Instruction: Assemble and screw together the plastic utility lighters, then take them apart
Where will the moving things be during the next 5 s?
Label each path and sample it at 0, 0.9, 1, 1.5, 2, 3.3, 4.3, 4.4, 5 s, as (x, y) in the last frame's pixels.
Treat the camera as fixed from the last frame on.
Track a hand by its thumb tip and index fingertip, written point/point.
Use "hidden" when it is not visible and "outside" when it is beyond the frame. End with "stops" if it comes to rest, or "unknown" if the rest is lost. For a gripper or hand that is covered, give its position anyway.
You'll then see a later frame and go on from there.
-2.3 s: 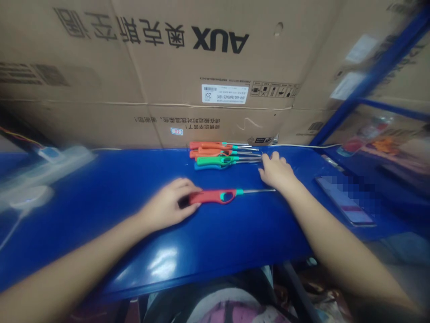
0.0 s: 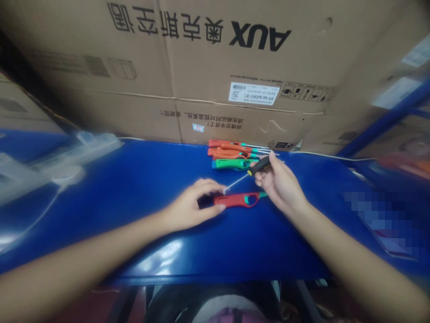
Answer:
red utility lighter: (239, 200) (239, 200) (239, 200) (236, 200) (237, 200) (234, 205) (241, 209) (245, 210) (257, 209)
black and yellow screwdriver: (257, 167) (253, 172) (253, 172) (255, 175) (260, 175) (246, 190) (238, 185) (241, 184) (266, 180)
left hand: (222, 207)/(228, 192) (225, 206)/(226, 205) (225, 208)/(226, 207) (227, 217)/(227, 219) (220, 213)/(227, 193) (224, 217)/(230, 206) (228, 220)/(236, 206) (230, 221)/(239, 208) (245, 222)/(246, 209)
right hand: (269, 149)/(264, 160) (261, 154)/(258, 167) (262, 154)/(259, 164) (247, 188)/(256, 154) (251, 184)/(268, 153) (238, 204)/(250, 176) (232, 185)/(224, 169) (246, 176)/(222, 161) (244, 187)/(243, 169)

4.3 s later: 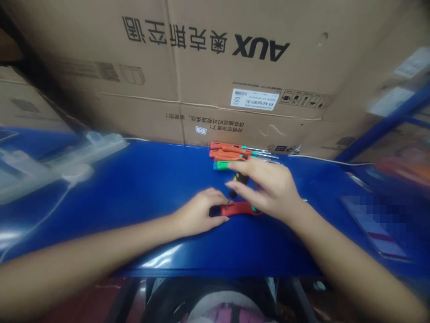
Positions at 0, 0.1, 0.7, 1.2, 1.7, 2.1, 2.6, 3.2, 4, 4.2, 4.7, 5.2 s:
red utility lighter: (241, 208) (244, 210) (256, 209) (251, 205) (255, 203) stops
black and yellow screwdriver: (238, 182) (237, 181) (257, 180) (256, 185) (254, 181) (254, 182) (259, 182) (261, 185) (257, 185) (255, 187) (258, 183) (256, 184)
left hand: (227, 219)/(236, 206) (230, 220)/(238, 208) (243, 221)/(245, 209) (242, 216)/(245, 203) (241, 216)/(247, 204) (241, 217)/(247, 205) (241, 217)/(246, 205) (242, 216)/(247, 203) (242, 217)/(245, 207) (241, 217)/(245, 207) (242, 217)/(245, 206) (241, 217)/(247, 203)
right hand: (232, 184)/(225, 169) (245, 176)/(224, 162) (243, 187)/(243, 170) (257, 185)/(246, 169) (262, 178)/(243, 169) (263, 177)/(243, 166) (250, 183)/(247, 172) (269, 179)/(251, 176) (265, 182)/(246, 172) (256, 182)/(247, 176) (252, 185)/(248, 172) (258, 180)/(246, 167)

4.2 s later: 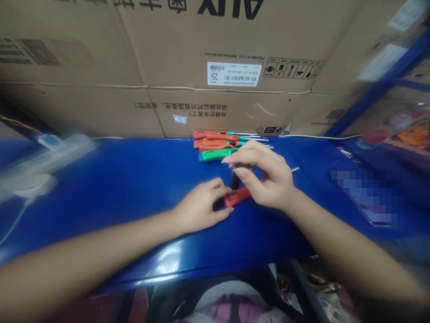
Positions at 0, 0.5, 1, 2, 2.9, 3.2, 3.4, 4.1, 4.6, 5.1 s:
black and yellow screwdriver: (236, 178) (239, 172) (236, 174) (236, 177) (235, 180) (236, 174) (236, 178) (242, 172) (298, 114) (294, 145)
left hand: (231, 209)/(235, 197) (232, 209)/(235, 196) (231, 208)/(237, 193) (233, 209)/(234, 199) (233, 209)/(233, 199) (234, 209)/(235, 198) (233, 209)/(232, 201) (233, 208)/(233, 201) (229, 207)/(236, 188) (232, 204)/(238, 184)
right hand: (238, 172)/(226, 166) (233, 176)/(227, 161) (240, 169)/(223, 156) (238, 177)/(216, 163) (238, 178)/(221, 171) (241, 174)/(218, 157) (238, 178)/(218, 172) (232, 181)/(214, 159) (284, 119)/(292, 105) (291, 151)/(287, 146)

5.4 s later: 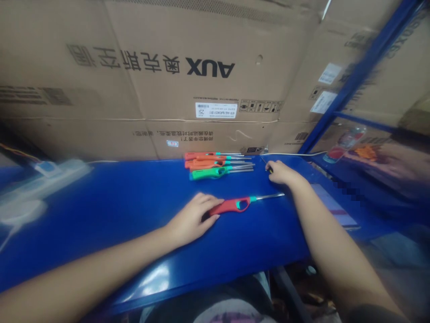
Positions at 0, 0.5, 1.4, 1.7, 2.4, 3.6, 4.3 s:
red utility lighter: (230, 205) (225, 191) (207, 160) (206, 166) (204, 167) (197, 164) (197, 164)
green utility lighter: (211, 173) (211, 173) (211, 173) (211, 173) (211, 173) (226, 229) (217, 205)
blue utility lighter: hidden hidden (207, 198) (207, 198) (207, 198) (215, 216) (214, 194)
orange utility lighter: (207, 164) (207, 164) (212, 173) (213, 183) (209, 192) (206, 203) (210, 185)
orange utility lighter: (202, 156) (202, 156) (211, 167) (210, 174) (209, 177) (203, 171) (203, 172)
left hand: (218, 215)/(226, 202) (212, 198)/(220, 187) (209, 164)/(205, 154) (211, 178)/(205, 163) (219, 182)/(203, 161) (213, 214)/(212, 178) (214, 215)/(214, 184)
right hand: (272, 177)/(265, 171) (249, 158)/(246, 161) (214, 157)/(209, 156) (215, 167)/(210, 165) (213, 168)/(209, 160) (213, 217)/(205, 186) (213, 211)/(210, 180)

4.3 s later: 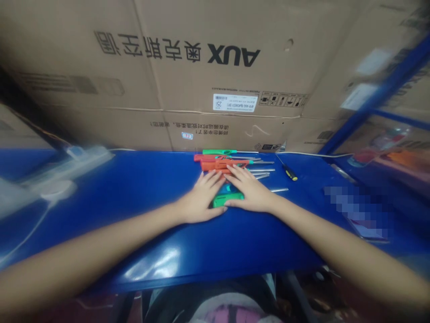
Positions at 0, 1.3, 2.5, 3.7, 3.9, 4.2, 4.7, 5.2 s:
black and yellow screwdriver: (289, 171) (289, 171) (227, 154) (211, 177) (205, 176) stops
green utility lighter: (229, 200) (228, 201) (227, 200) (219, 201) (215, 202) stops
left hand: (226, 210)/(227, 179) (227, 204)/(221, 173) (218, 213)/(219, 201) (212, 213)/(215, 204) stops
right hand: (225, 206)/(222, 175) (233, 188)/(230, 173) (213, 141)/(229, 158) (195, 179)/(211, 176) (201, 177)/(195, 171) (201, 178)/(198, 173) (201, 180)/(203, 176) (205, 179)/(206, 174)

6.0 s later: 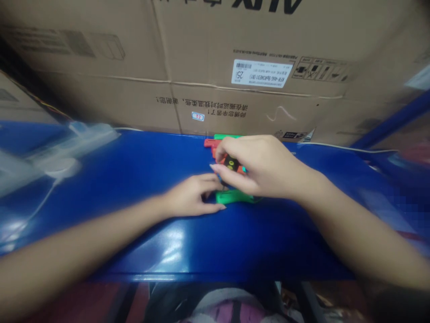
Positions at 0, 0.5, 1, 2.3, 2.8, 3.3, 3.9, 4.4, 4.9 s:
right hand: (218, 170)/(220, 163) (220, 167)/(227, 162) (218, 170)/(226, 161) (225, 176)/(217, 162) (226, 172)/(219, 168) (219, 171)/(219, 162) (229, 173)/(217, 160) (225, 170)/(219, 158) (225, 165)/(225, 161)

